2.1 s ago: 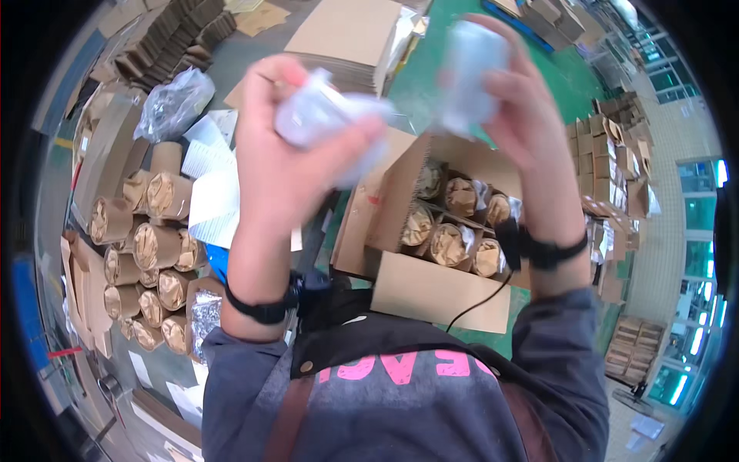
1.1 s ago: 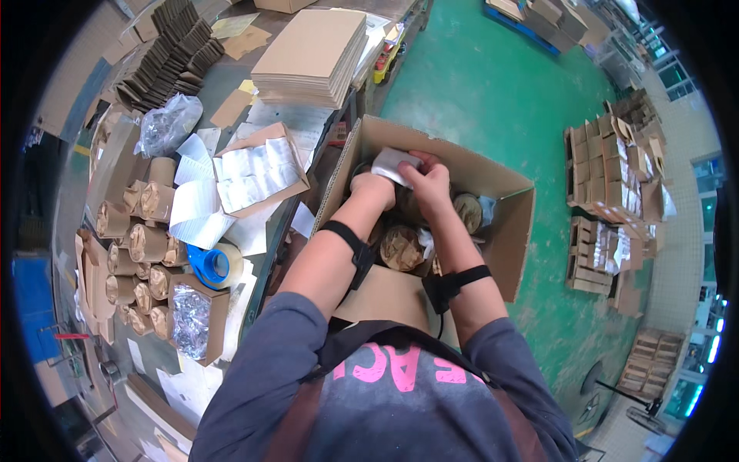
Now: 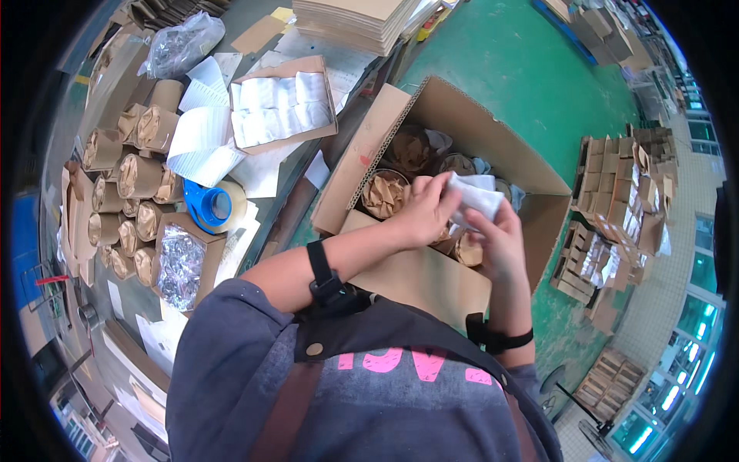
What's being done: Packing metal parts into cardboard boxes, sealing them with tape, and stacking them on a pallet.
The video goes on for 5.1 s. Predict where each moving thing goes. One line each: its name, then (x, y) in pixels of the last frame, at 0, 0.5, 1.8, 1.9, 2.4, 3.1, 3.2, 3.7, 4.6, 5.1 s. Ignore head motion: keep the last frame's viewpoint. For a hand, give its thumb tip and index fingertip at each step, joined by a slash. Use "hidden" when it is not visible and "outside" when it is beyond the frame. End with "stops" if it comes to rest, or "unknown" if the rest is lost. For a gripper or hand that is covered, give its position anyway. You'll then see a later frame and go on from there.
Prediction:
white wrapped packet: (475, 198) (425, 191) hidden hidden hidden hidden hidden hidden hidden hidden
long white label sheet: (202, 133) (202, 133) (202, 133) (202, 133) (152, 86) (303, 96) (294, 80) (303, 111) (279, 172) (304, 154)
small white label: hidden hidden hidden hidden hidden hidden hidden (327, 170) (428, 135) (422, 141)
left hand: (444, 186)/(440, 169) (412, 233)/(401, 204) (330, 242)/(332, 233) (236, 201)/(236, 202) (102, 111)/(124, 83) (292, 108)/(308, 91) (296, 104)/(305, 81) (299, 140)/(337, 150) (268, 190)/(294, 185) (328, 217)/(328, 169)
right hand: (476, 209)/(478, 193) (438, 185)/(436, 180) (425, 176)/(426, 164) (431, 187)/(432, 169) (361, 171)/(358, 140) (336, 30)/(332, 43) (345, 80)/(355, 69) (367, 176)/(358, 137) (419, 151)/(428, 135) (370, 219)/(369, 165)

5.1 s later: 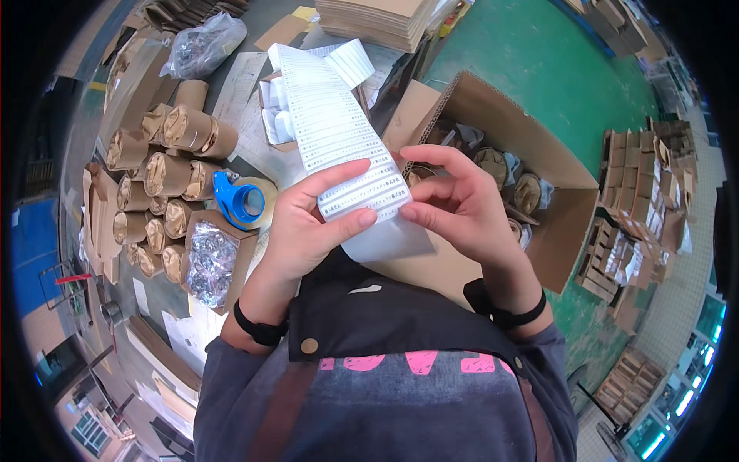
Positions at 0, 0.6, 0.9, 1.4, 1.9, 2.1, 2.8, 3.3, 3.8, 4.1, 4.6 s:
long white label sheet: (341, 150) (293, 157) (292, 159) (333, 161) (311, 163) (309, 144) (338, 157) (334, 158) (342, 155) (309, 156) (302, 150)
small white label: (369, 206) (427, 199) (418, 195) (420, 194) stops
small white label: hidden hidden hidden (365, 212) (463, 178) (492, 175) stops
small white label: hidden hidden hidden hidden hidden hidden (376, 222) (371, 225) (381, 225) (475, 219) (459, 218)
left hand: (367, 212)/(365, 164) (236, 165)/(290, 150) (257, 166)/(296, 152) (361, 223)/(353, 173) (279, 179)/(326, 171) (277, 173)/(317, 160) (368, 233)/(358, 173) (333, 207)/(371, 204) (325, 187)/(372, 196) (279, 172)/(330, 166) (332, 194)/(333, 163)
right hand: (409, 213)/(405, 159) (442, 186)/(443, 179) (421, 191)/(434, 178) (399, 216)/(395, 177) (483, 174)/(481, 164) (497, 173)/(502, 161) (423, 221)/(423, 182) (404, 222)/(397, 203) (417, 229)/(411, 220) (484, 210)/(485, 204) (462, 223)/(476, 207)

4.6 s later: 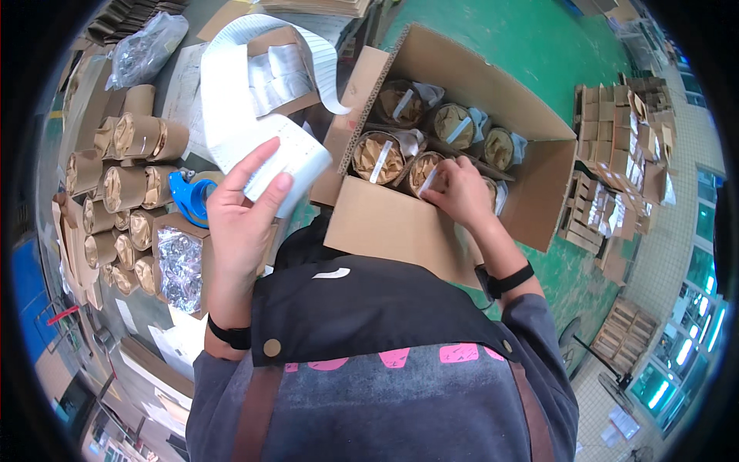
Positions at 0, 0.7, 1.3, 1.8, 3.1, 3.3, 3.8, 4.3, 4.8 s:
long white label sheet: (242, 133) (279, 133) (240, 131) (249, 128) (234, 118) (243, 106) (212, 32) (263, 23) (263, 23)
small white label: hidden (317, 195) (493, 150) stops
left hand: (278, 174)/(278, 141) (261, 181)/(299, 163) (223, 159)/(263, 139) (292, 190)/(272, 140) (189, 137)/(225, 113) (181, 88)/(209, 68) (187, 49)/(181, 38) (195, 259)/(174, 239) (173, 265)/(167, 253)
right hand: (433, 187)/(445, 168) (366, 196)/(353, 183) (500, 146)/(504, 140) (502, 125)/(513, 120) (481, 201)/(494, 184) (474, 212)/(491, 197) (471, 205)/(476, 192) (479, 139)/(476, 126) (449, 149)/(446, 134)

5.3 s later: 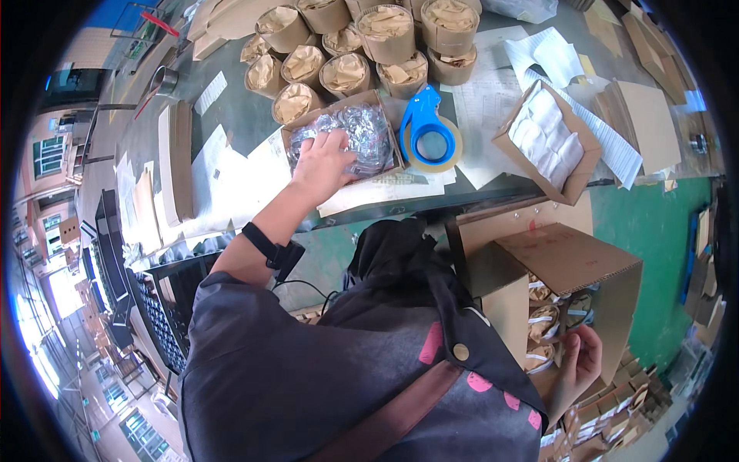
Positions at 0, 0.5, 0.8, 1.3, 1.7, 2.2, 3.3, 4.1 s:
bunch of small bagged metal parts: (335, 141) (420, 132) (572, 334) (550, 330) (550, 309) (538, 303) (508, 304) (559, 339)
small clear bag with metal part: hidden hidden (612, 346) (583, 371) (589, 341) hidden (587, 353) (587, 353)
small clear bag with metal part: hidden hidden hidden hidden (569, 320) (574, 312) (588, 318) (588, 318)
left hand: (348, 179)/(352, 155) (416, 155)/(431, 147) (563, 344)/(576, 341) (554, 336)/(565, 327) (563, 311)/(558, 307) (557, 305)/(558, 300) (515, 315)/(538, 289) (554, 352)/(567, 327)
right hand: (576, 337)/(581, 327) (575, 341)/(580, 329) (584, 368)/(603, 344) (577, 366)/(572, 363) (582, 346)/(573, 339) (577, 312)/(572, 312) (548, 288)/(551, 288) (550, 348)/(553, 342)

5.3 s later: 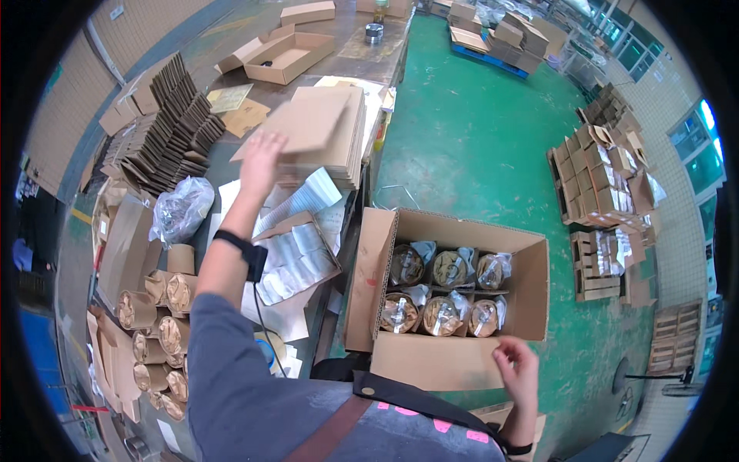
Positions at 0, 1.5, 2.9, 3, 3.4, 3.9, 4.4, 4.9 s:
flat cardboard sheet: (298, 124) (440, 277) (440, 277) (440, 277) hidden hidden hidden hidden
large cardboard box: (453, 295) (462, 298) (430, 296) (434, 292) (421, 298) (361, 309) (431, 294) (445, 288)
blue tape dispenser: (268, 350) (268, 350) (268, 350) (268, 350) (268, 350) (284, 329) (510, 228) (487, 287)
left hand: (276, 154)/(288, 137) (396, 305)/(392, 270) (448, 320)/(452, 290) (447, 323)/(453, 295) (446, 311)/(433, 281) (384, 309)/(375, 299) (445, 301)/(442, 279) (441, 282)/(437, 271)
right hand: (498, 353)/(504, 340) (517, 319)/(523, 290) (463, 248)/(467, 233) (461, 265)/(465, 246) (328, 319)/(317, 311) (299, 356)/(298, 337) (531, 201)/(503, 210) (499, 267)/(504, 286)

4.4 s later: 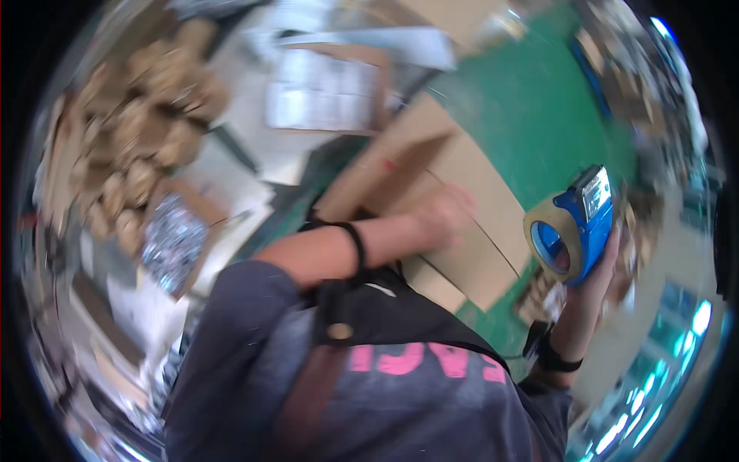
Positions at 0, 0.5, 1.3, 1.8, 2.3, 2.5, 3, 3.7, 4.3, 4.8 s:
large cardboard box: (445, 219) (472, 228) (457, 224) (449, 217) (456, 221) (459, 220) (465, 236) (456, 218) (456, 218) (449, 221)
blue tape dispenser: (572, 229) (503, 255) (481, 220) (465, 207) (475, 214) (504, 245) (534, 307) (552, 294) (228, 183) hidden
left hand: (454, 236)/(467, 214) (472, 219)/(472, 205) (432, 153)/(427, 155) (407, 172)/(401, 169) (477, 174)/(476, 179) (467, 177)/(476, 162) (508, 253)/(523, 233) (516, 315)/(520, 293) (264, 190)/(236, 197) (452, 126)/(452, 139)
right hand: (610, 229)/(580, 210) (528, 248)/(516, 266) (501, 202)/(500, 231) (483, 182)/(495, 217) (488, 205)/(483, 226) (523, 242)/(512, 260) (540, 304)/(531, 313) (551, 303)/(542, 295) (515, 268)/(510, 259) (455, 289)/(439, 275)

